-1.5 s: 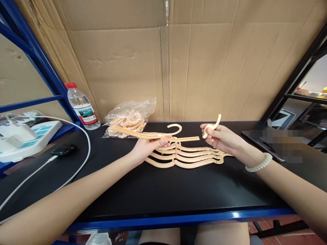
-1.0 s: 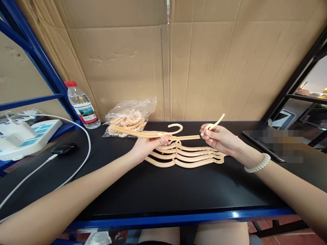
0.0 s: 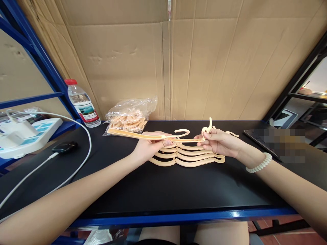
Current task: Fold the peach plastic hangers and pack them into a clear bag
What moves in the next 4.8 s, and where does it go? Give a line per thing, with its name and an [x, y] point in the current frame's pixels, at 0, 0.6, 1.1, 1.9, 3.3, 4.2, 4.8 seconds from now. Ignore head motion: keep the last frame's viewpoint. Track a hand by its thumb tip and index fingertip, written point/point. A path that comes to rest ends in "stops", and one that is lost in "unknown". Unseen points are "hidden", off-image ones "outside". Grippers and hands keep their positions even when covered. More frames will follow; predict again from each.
peach plastic folding hanger: [166, 137] [166, 137] [164, 136] [160, 133] [162, 132] [141, 132] [144, 127]
curved peach hanger end piece: [208, 127] [212, 126] [215, 127] [216, 126] [217, 124] [221, 139] [214, 147]
left hand: [174, 142]/[176, 138] [174, 141]/[175, 137] [173, 139]/[173, 139] [170, 134]/[171, 135] [171, 133]/[172, 134] [190, 152]/[193, 143] [185, 148]/[188, 151]
right hand: [202, 133]/[204, 136] [200, 135]/[204, 136] [200, 134]/[205, 136] [203, 130]/[204, 133] [209, 128]/[204, 126] [199, 138]/[196, 135] [192, 148]/[189, 146]

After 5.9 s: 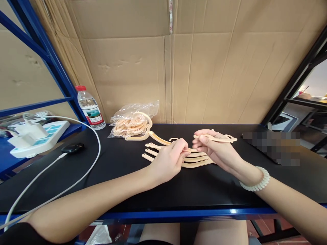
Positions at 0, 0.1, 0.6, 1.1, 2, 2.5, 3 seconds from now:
peach plastic folding hanger: [149, 133] [149, 135] [150, 130] [151, 132] [149, 134] [147, 135] [156, 140]
curved peach hanger end piece: [216, 139] [212, 140] [205, 136] [199, 138] [200, 140] [209, 148] [212, 134]
left hand: [183, 152]/[184, 155] [182, 152]/[185, 154] [186, 147]/[189, 148] [185, 151]/[190, 150] [185, 152]/[190, 151] [189, 154]/[188, 152] [177, 148]/[182, 141]
right hand: [200, 136]/[197, 135] [197, 140]/[194, 136] [195, 144]/[194, 144] [193, 146]/[196, 149] [190, 150]/[192, 151] [191, 152]/[191, 155] [208, 133]/[207, 133]

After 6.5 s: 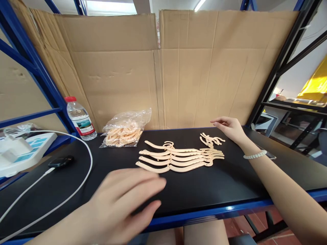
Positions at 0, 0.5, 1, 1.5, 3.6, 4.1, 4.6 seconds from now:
peach plastic folding hanger: [169, 149] [169, 149] [169, 149] [169, 149] [176, 150] stops
curved peach hanger end piece: [205, 150] [205, 150] [205, 150] [205, 150] [206, 143] stops
curved peach hanger end piece: hidden hidden hidden hidden [199, 126] [198, 129] [199, 118]
left hand: [144, 211]/[160, 186] [173, 178]/[170, 145] [184, 173]/[178, 148] [148, 142]/[148, 141] [186, 150]/[191, 152] [169, 148]/[173, 146] [165, 144]/[167, 143]
right hand: [213, 123]/[211, 123] [199, 147]/[196, 143] [202, 141]/[200, 141] [207, 136]/[206, 138] unknown

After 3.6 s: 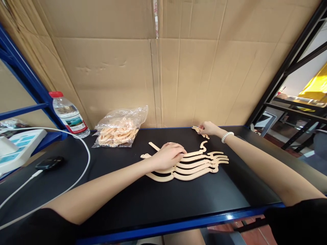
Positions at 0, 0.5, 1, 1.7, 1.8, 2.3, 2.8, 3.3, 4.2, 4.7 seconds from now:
peach plastic folding hanger: [173, 154] [173, 153] [173, 153] [173, 153] [173, 153] [173, 153] [181, 150] [189, 139] [190, 136] [190, 136]
curved peach hanger end piece: [203, 146] [204, 146] [204, 146] [204, 146] [204, 146] [204, 146] [215, 145] [218, 149] hidden hidden
curved peach hanger end piece: [198, 129] [197, 132] [198, 123] [148, 143] [144, 140] [136, 137] [134, 135] [128, 133] [131, 131] [133, 133]
left hand: [183, 154]/[188, 156] [165, 154]/[169, 151] [160, 150]/[163, 148] [162, 152]/[162, 151] [157, 146]/[157, 147] [147, 139]/[146, 139] [150, 141]/[148, 136] [148, 140]/[146, 144] [152, 143]/[149, 147] [152, 144]/[148, 148]

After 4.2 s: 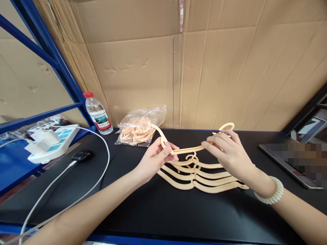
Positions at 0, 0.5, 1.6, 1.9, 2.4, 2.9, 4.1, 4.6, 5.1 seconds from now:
peach plastic folding hanger: [217, 142] [217, 142] [218, 142] [217, 136] [212, 135] [196, 136] [195, 139] [193, 137] [192, 138]
curved peach hanger end piece: hidden hidden hidden [256, 155] hidden hidden [234, 139] [234, 142] [233, 146]
curved peach hanger end piece: [162, 137] [163, 139] [157, 144] [164, 133] [170, 138] [165, 140] hidden hidden hidden
left hand: [174, 147]/[170, 150] [174, 148]/[170, 151] [174, 148]/[169, 151] [170, 136]/[165, 134] [168, 135]/[165, 135] [165, 136]/[168, 137] [170, 140]/[172, 143] [167, 139]/[168, 141] [169, 146]/[171, 145]
right hand: [215, 144]/[203, 145] [214, 145]/[204, 146] [214, 145]/[203, 145] [214, 136]/[205, 140] [209, 134]/[205, 139] [192, 135]/[192, 140] [221, 135]/[221, 133] [226, 134]/[226, 130] [233, 147]/[229, 147]

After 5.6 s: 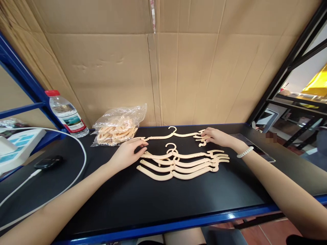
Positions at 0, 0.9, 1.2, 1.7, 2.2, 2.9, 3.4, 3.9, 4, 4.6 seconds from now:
curved peach hanger end piece: [200, 134] [200, 134] [201, 133] [184, 132] [147, 138] [130, 135] [133, 137] stops
peach plastic folding hanger: [174, 154] [174, 154] [174, 154] [174, 154] [174, 154] [177, 143] [186, 138] [188, 138] stops
left hand: [146, 148]/[148, 147] [147, 150]/[149, 147] [146, 149]/[149, 147] [156, 155]/[159, 151] [149, 147]/[149, 146] [139, 139]/[136, 138] [141, 141]/[140, 143] [142, 144]/[139, 148] stops
right hand: [206, 139]/[201, 138] [203, 137]/[202, 140] [204, 134]/[204, 136] [186, 128]/[183, 132] [151, 138]/[151, 139] [172, 146]/[168, 151] [178, 141]/[168, 143] [180, 143]/[166, 143] stops

